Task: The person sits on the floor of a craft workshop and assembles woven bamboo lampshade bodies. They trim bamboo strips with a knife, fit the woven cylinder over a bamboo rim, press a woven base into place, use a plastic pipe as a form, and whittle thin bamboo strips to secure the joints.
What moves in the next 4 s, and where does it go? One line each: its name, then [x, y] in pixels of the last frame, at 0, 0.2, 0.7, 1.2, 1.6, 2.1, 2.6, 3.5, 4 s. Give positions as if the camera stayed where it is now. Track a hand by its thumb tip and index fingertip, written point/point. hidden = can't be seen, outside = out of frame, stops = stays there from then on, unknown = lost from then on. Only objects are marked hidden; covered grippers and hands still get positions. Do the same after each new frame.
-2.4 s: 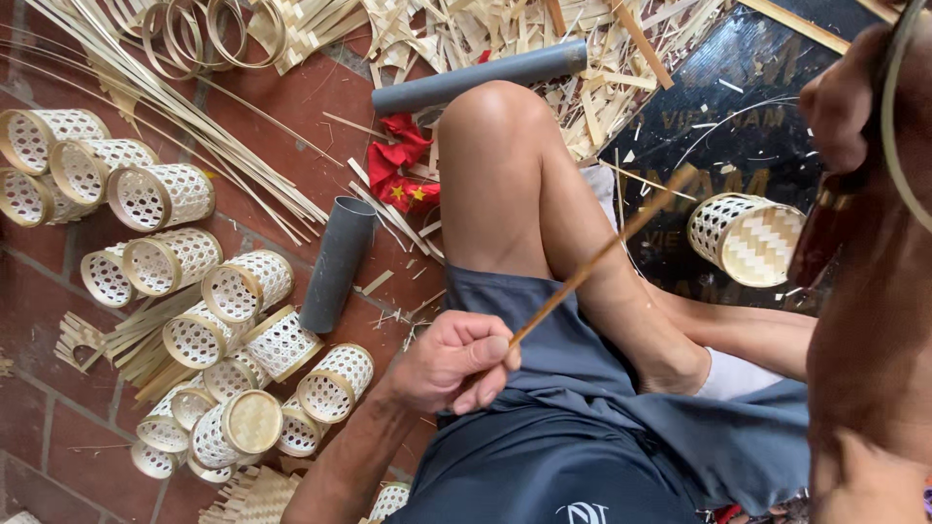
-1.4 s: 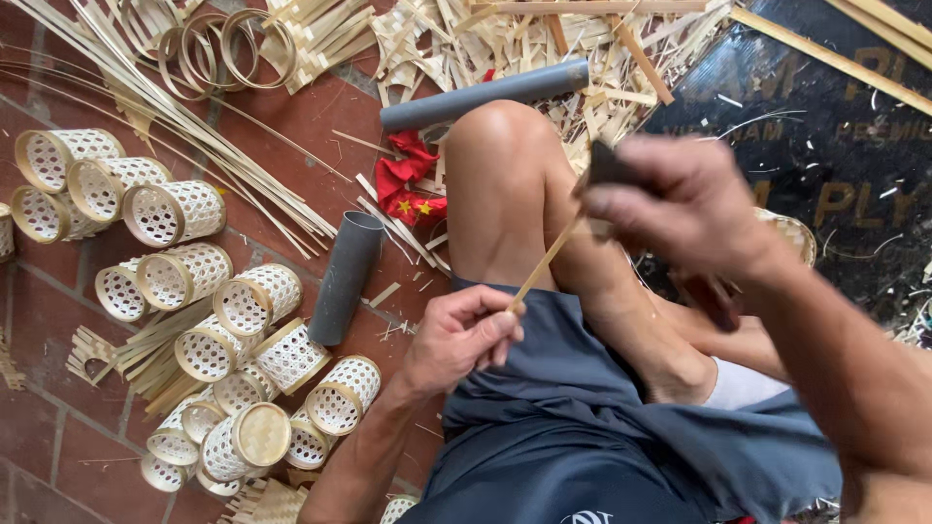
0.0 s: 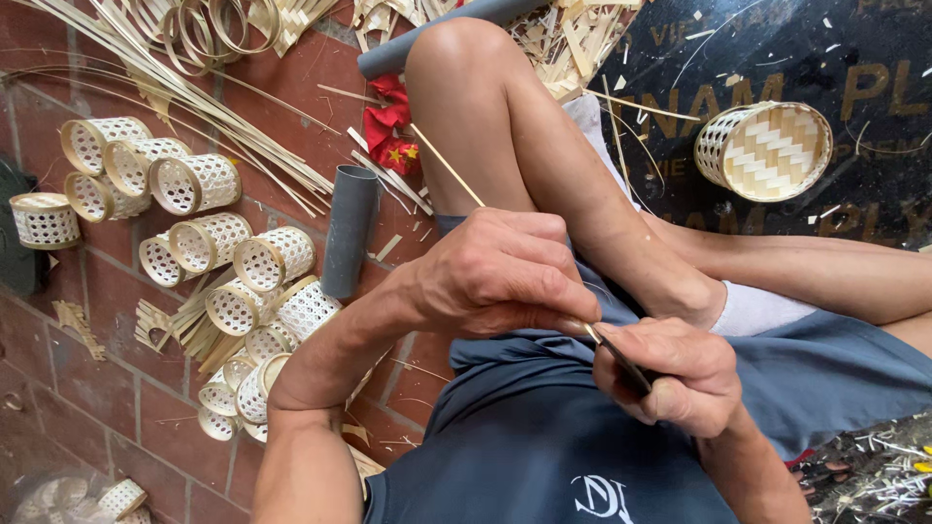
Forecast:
thin pale bamboo strip: [495, 221] [485, 221] [478, 210] [360, 278] [406, 247] [483, 252] [482, 244] [415, 202] [295, 241]
knife with red handle: [623, 364] [614, 359] [593, 353] [592, 201] [648, 218] [680, 270] [632, 343] [626, 314] [619, 219]
orange-brown bamboo bark sliver: hidden hidden hidden hidden hidden hidden hidden [534, 239] [736, 132]
left hand: [580, 340]/[587, 317] [573, 339]/[580, 316] [575, 343]/[531, 288] [235, 424]/[212, 355] [219, 270]/[232, 262] [559, 254]/[574, 230] [566, 284]/[576, 270] [317, 339]/[367, 287] [55, 408]/[166, 330]
right hand: [661, 403]/[603, 336] [652, 397]/[591, 355] [631, 383]/[564, 362] [596, 166]/[563, 145] [613, 190]/[601, 191] [648, 280]/[641, 197] [670, 339]/[592, 329] [676, 293]/[629, 326] [629, 154]/[599, 148]

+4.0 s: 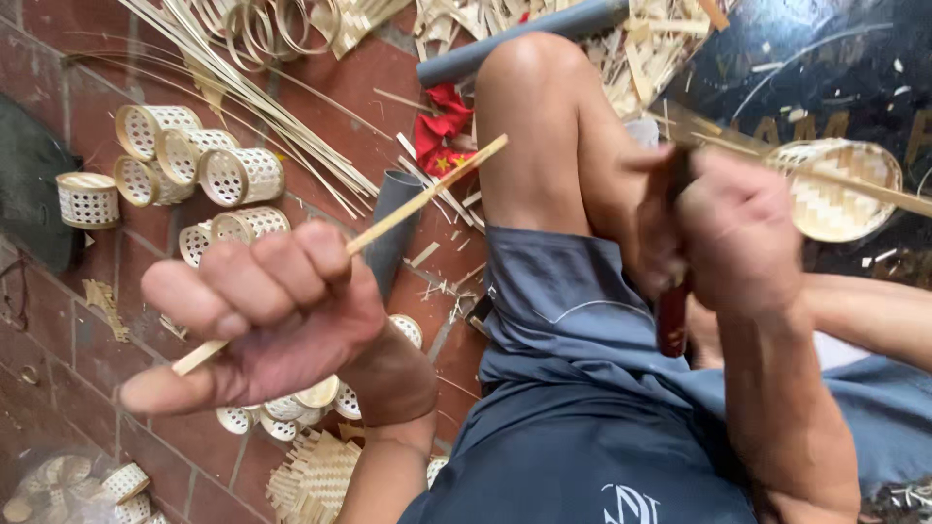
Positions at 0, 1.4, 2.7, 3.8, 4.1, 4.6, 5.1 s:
thin pale bamboo strip: [357, 245] [584, 267] [503, 230] [527, 293] [565, 286] [565, 300] [566, 282]
knife with red handle: [677, 247] [661, 351] [656, 378] [592, 362] [612, 362] [612, 366] [628, 364]
orange-brown bamboo bark sliver: [808, 172] [763, 215] stops
left hand: [123, 393]/[230, 324] [593, 275]/[608, 259] [613, 340]/[619, 321] [521, 299]/[481, 262] [563, 294]/[551, 273] [563, 305]/[552, 287] [566, 296]/[547, 282]
right hand: [697, 185]/[659, 175] [693, 319]/[616, 310] [697, 401]/[627, 377] [628, 364]/[552, 285] [648, 339]/[556, 288] [653, 373]/[574, 290] [651, 353]/[575, 286]

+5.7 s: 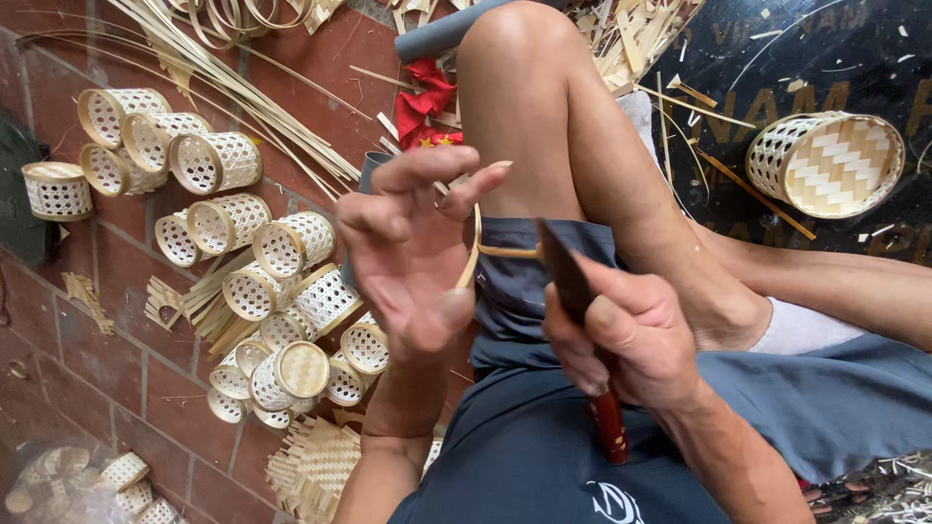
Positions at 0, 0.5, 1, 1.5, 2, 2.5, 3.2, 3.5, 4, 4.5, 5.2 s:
thin pale bamboo strip: [473, 250] [343, 226] outside outside [919, 273] [869, 364] [788, 316] [788, 353] [780, 333] [772, 314] [700, 124]
knife with red handle: [585, 338] [807, 209] outside stops
long gray plastic pipe: [459, 25] [459, 25] [459, 25] [509, 13] [838, 73] [827, 212] [836, 233] [837, 296] [751, 327] [895, 329] [828, 180]
left hand: [460, 292]/[401, 218] [198, 307]/[169, 237] outside [484, 30]/outside [687, 177]/[714, 117] [712, 240]/[748, 262] [741, 257]/[755, 232] [722, 299]/[745, 332] [704, 345]/[738, 312] [734, 332]/[759, 299] [674, 202]/[696, 181]
right hand: [618, 304]/[556, 271] outside [807, 33]/[830, 1] outside [904, 257]/[863, 224] outside [823, 412]/[864, 388] [908, 429]/[859, 403] [737, 348]/[737, 327] [795, 359]/[848, 304] [758, 179]/[773, 139]

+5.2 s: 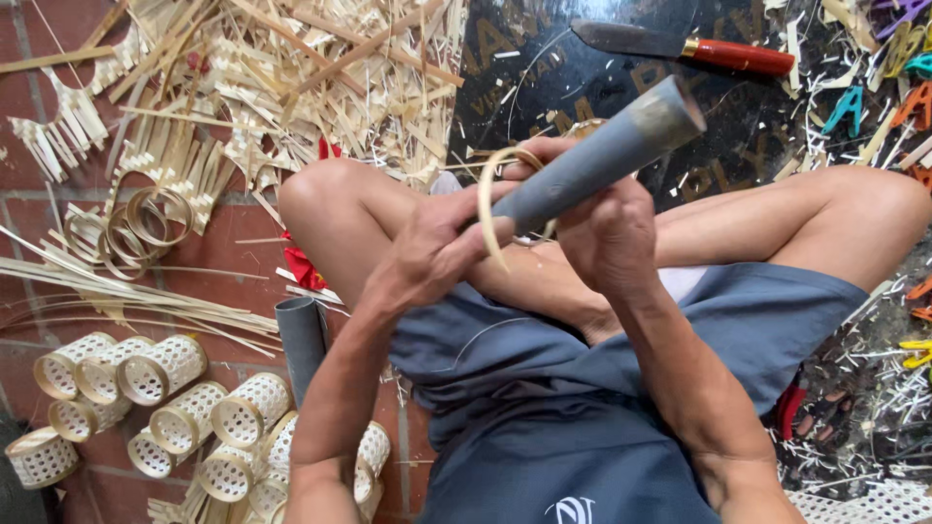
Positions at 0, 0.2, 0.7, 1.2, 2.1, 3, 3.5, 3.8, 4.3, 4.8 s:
thin pale bamboo strip: [491, 172] [436, 214] [457, 91] [468, 112] [487, 280] [471, 299] [555, 341] [496, 326] [496, 275] [494, 280]
long gray plastic pipe: [575, 175] [459, 136] [349, 31] [366, 122] stops
dark metal pliers: hidden hidden hidden hidden [811, 390] [580, 369] [686, 342] [662, 345] [624, 332] [608, 349]
left hand: [503, 234]/[519, 209] [411, 178]/[429, 142] [331, 78]/[318, 70] [456, 206]/[465, 184] [541, 324]/[550, 312] [529, 346]/[520, 348] [436, 295]/[481, 303] [410, 246]/[439, 239] [565, 304]/[574, 285] [561, 327]/[564, 320]
right hand: [554, 189]/[547, 157] [470, 190]/[458, 171] [449, 102]/[448, 98] [442, 135]/[432, 133] [785, 400]/[795, 377] [600, 424]/[594, 414] [660, 387]/[663, 377] [668, 381]/[658, 354] [628, 369]/[627, 341] [633, 418]/[631, 407]

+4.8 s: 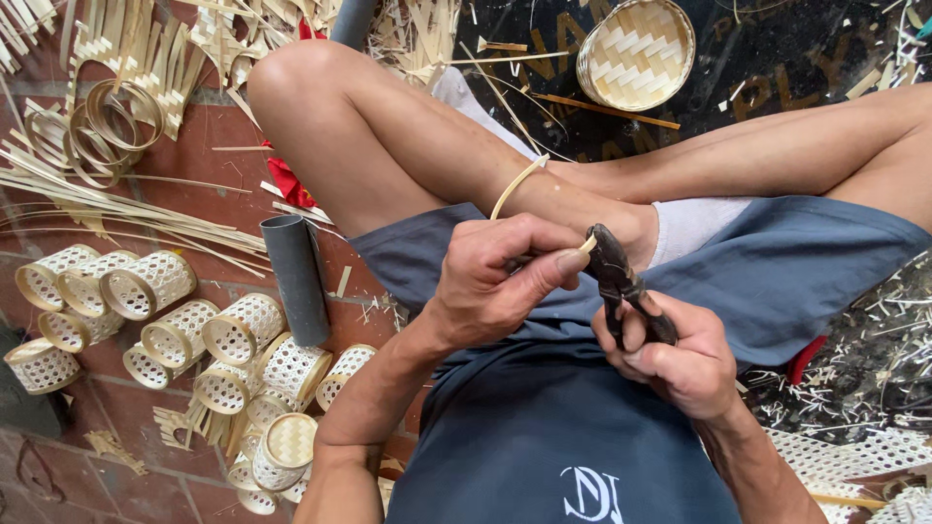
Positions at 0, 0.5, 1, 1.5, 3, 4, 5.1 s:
thin pale bamboo strip: [502, 201] [510, 205] [485, 183] [616, 232] [631, 25] [627, 28] [617, 116]
dark metal pliers: [622, 287] [621, 290] outside hidden hidden hidden hidden
left hand: [576, 258]/[579, 251] [577, 258]/[571, 254] [404, 177]/[425, 170] [444, 173]/[476, 179] [603, 135]/[614, 109] [584, 148]/[596, 125] [573, 129]/[589, 108]
right hand: [642, 360]/[641, 348] [625, 344]/[621, 337] [874, 353]/[889, 342] [823, 272]/[801, 233] [642, 152]/[631, 127] [617, 131]/[619, 111] [634, 128]/[634, 113]

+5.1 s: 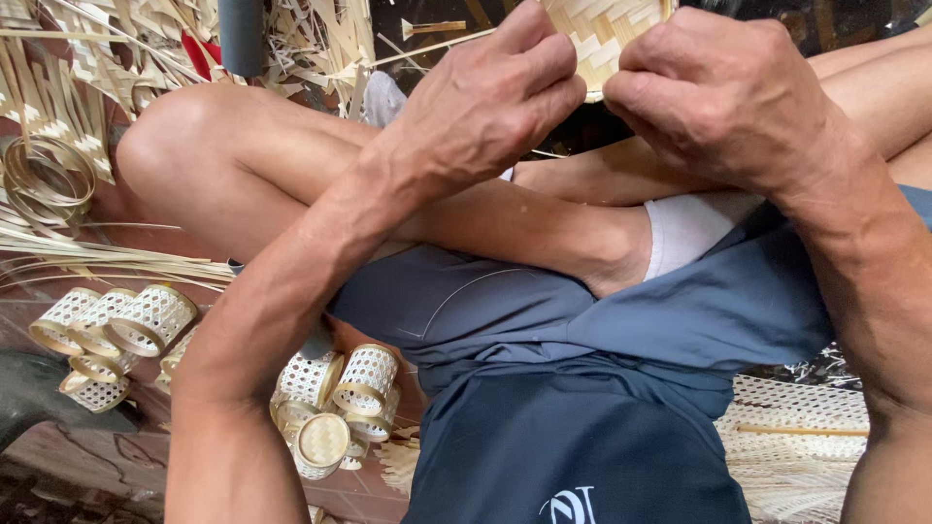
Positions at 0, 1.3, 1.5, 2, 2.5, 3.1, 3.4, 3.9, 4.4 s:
thin pale bamboo strip: [597, 93] [593, 26] [585, 31] [590, 31] [593, 33] [596, 15] outside outside [606, 0]
woven bamboo cylinder with herringbone base: [604, 36] [593, 13] [586, 19] [590, 23] [594, 22] [593, 6] outside outside outside
left hand: [544, 116]/[560, 86] [561, 76]/[570, 64] [562, 81]/[570, 69] [553, 88]/[569, 84] [558, 85]/[573, 84] [557, 94]/[581, 69] [556, 104]/[578, 66] outside [570, 23]/outside
right hand: [621, 105]/[619, 89] [618, 54]/[627, 59] [615, 62]/[628, 69] [610, 88]/[622, 82] [608, 89]/[629, 85] [651, 13]/[681, 17] [615, 31]/[651, 28] outside [582, 54]/outside

